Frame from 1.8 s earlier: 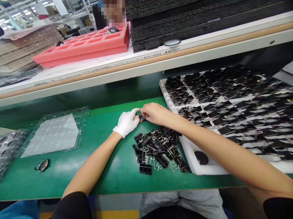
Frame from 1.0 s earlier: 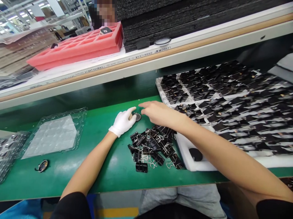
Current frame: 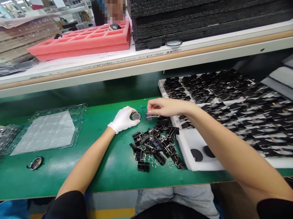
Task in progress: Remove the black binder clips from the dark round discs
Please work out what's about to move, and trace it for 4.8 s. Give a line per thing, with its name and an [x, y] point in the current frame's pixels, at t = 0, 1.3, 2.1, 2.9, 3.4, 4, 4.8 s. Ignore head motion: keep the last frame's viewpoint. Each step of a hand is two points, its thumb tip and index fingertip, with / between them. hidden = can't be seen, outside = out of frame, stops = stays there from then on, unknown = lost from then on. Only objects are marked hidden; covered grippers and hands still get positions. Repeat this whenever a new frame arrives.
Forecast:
round watch case: [136, 116] [139, 116] [138, 114] [145, 104] [146, 112] [159, 103] [164, 118]
black binder clip: [149, 116] [146, 116] [144, 111] [153, 107] [155, 112] [169, 103] [173, 114]
black binder clip: hidden hidden hidden [135, 116] [138, 109] [145, 107] [157, 122]
left hand: [138, 120]/[136, 114] [142, 120]/[139, 105] [142, 117]/[136, 124] [136, 116]/[131, 117] [133, 102]/[135, 104] [145, 113]/[140, 119] [155, 129]/[148, 133]
right hand: [149, 113]/[151, 114] [140, 96]/[145, 97] [141, 116]/[144, 109] [146, 104]/[149, 100] [148, 113]/[144, 108] [160, 107]/[158, 100] [169, 120]/[162, 117]

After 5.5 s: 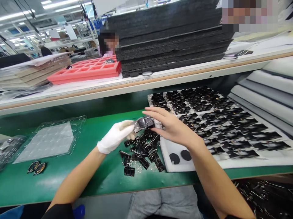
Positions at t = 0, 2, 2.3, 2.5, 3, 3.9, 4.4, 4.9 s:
round watch case: [40, 168] [57, 172] [89, 161] [92, 149] [104, 140] [122, 126] [123, 127] [121, 130]
round watch case: [33, 167] hidden hidden [91, 156] [87, 158] [78, 162] stops
black round pad: [186, 155] hidden hidden hidden hidden [128, 124] [127, 125] hidden
black binder clip: hidden [109, 144] [109, 144] [109, 144] [109, 144] [109, 144] [109, 144] [118, 131]
left hand: [136, 125]/[137, 125] [68, 166]/[60, 162] [96, 161]/[95, 149] [94, 157]/[92, 145] [104, 145]/[105, 139] [130, 129]/[127, 116] [131, 128]/[129, 117] [126, 127]/[127, 116]

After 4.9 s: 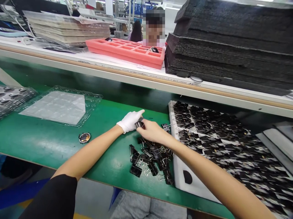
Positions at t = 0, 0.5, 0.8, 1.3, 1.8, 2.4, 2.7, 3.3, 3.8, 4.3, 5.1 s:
round watch case: [138, 123] [141, 121] [141, 121] [143, 123] [145, 123] [141, 122] [141, 121] [140, 122] [142, 123] [143, 123] [160, 123]
black binder clip: [141, 125] [150, 125] [151, 124] [150, 125] [150, 125] [141, 118] [142, 118] [136, 120] [137, 122] [140, 123] [155, 123]
black binder clip: hidden hidden hidden hidden hidden [150, 138] [154, 123] [149, 123] [148, 125] [147, 125] [168, 123]
left hand: [141, 123]/[144, 112] [142, 124]/[145, 113] [142, 125]/[146, 113] [144, 126]/[147, 113] [146, 127]/[149, 113] [143, 127]/[143, 112] [143, 128]/[143, 115] [142, 126]/[140, 114] [144, 128]/[140, 121] [147, 129]/[141, 121] [144, 116]/[146, 116]
right hand: [138, 128]/[139, 129] [150, 123]/[152, 124] [150, 105]/[152, 107] [153, 107]/[153, 110] [153, 107]/[153, 110] [148, 142]/[151, 141] [152, 122]/[152, 123] [144, 112]/[146, 115] [149, 106]/[150, 109] [149, 107]/[150, 110] [167, 126]/[163, 121]

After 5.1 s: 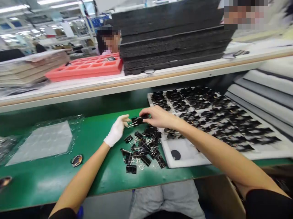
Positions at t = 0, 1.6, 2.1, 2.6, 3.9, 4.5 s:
round watch case: [77, 160] [77, 160] [78, 159] [94, 153] [149, 127] [151, 129]
black round pad: [176, 155] [176, 153] [165, 149] [150, 144] [151, 127] [151, 127]
left hand: [124, 120]/[128, 118] [126, 118]/[129, 117] [105, 150]/[100, 143] [104, 154]/[99, 146] [137, 119]/[132, 128] [146, 131]/[132, 133]
right hand: [144, 121]/[140, 118] [180, 157]/[178, 155] unknown

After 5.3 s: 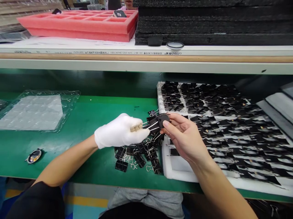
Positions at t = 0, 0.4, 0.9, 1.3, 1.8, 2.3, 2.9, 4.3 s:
round watch case: [163, 122] [174, 117] [166, 119] [149, 137] [147, 143] [149, 136] [158, 134] [153, 141]
black round pad: [163, 120] [175, 113] [167, 116] [152, 134] [150, 140] [151, 134] [158, 131] [157, 133]
black binder clip: [154, 124] [173, 123] [167, 127] [156, 145] [154, 152] [156, 145] [159, 142] [156, 145]
black binder clip: hidden hidden [136, 126] [140, 129] [134, 128] [129, 128] [136, 127] [132, 141]
left hand: [147, 131]/[132, 135] [137, 142]/[121, 139] [131, 137]/[128, 137] [136, 126]/[131, 127] [139, 120]/[135, 126] [138, 120]/[131, 129] [141, 116]/[138, 124] [139, 129]/[125, 136]
right hand: [162, 121]/[161, 116] [174, 112]/[171, 113] [164, 117]/[163, 116] [150, 136]/[148, 129] [148, 142]/[145, 135] [149, 135]/[146, 132] [156, 132]/[152, 127] [155, 135]/[152, 131]

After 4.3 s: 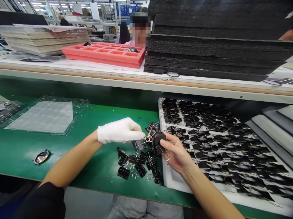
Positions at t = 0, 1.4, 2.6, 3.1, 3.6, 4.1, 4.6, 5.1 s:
round watch case: [159, 140] [154, 149] [160, 137] [201, 176] [189, 175] hidden hidden hidden
black round pad: [160, 139] [154, 150] [160, 139] [201, 177] hidden hidden hidden hidden
black binder clip: [159, 149] [162, 149] [169, 141] [217, 190] hidden hidden hidden hidden
black binder clip: [139, 145] [149, 139] [156, 134] [192, 164] [192, 176] hidden hidden hidden
left hand: [145, 135]/[133, 140] [147, 142]/[136, 137] [152, 132]/[153, 133] [158, 162]/[165, 152] [187, 179]/[204, 158] [193, 178]/[182, 173] [201, 184]/[192, 172] [72, 169]/[70, 154]
right hand: [159, 140]/[156, 137] [153, 152]/[150, 149] [163, 141]/[158, 136] [202, 181]/[208, 175] [154, 199]/[172, 208] outside [191, 218]/[194, 210] [168, 200]/[174, 188]

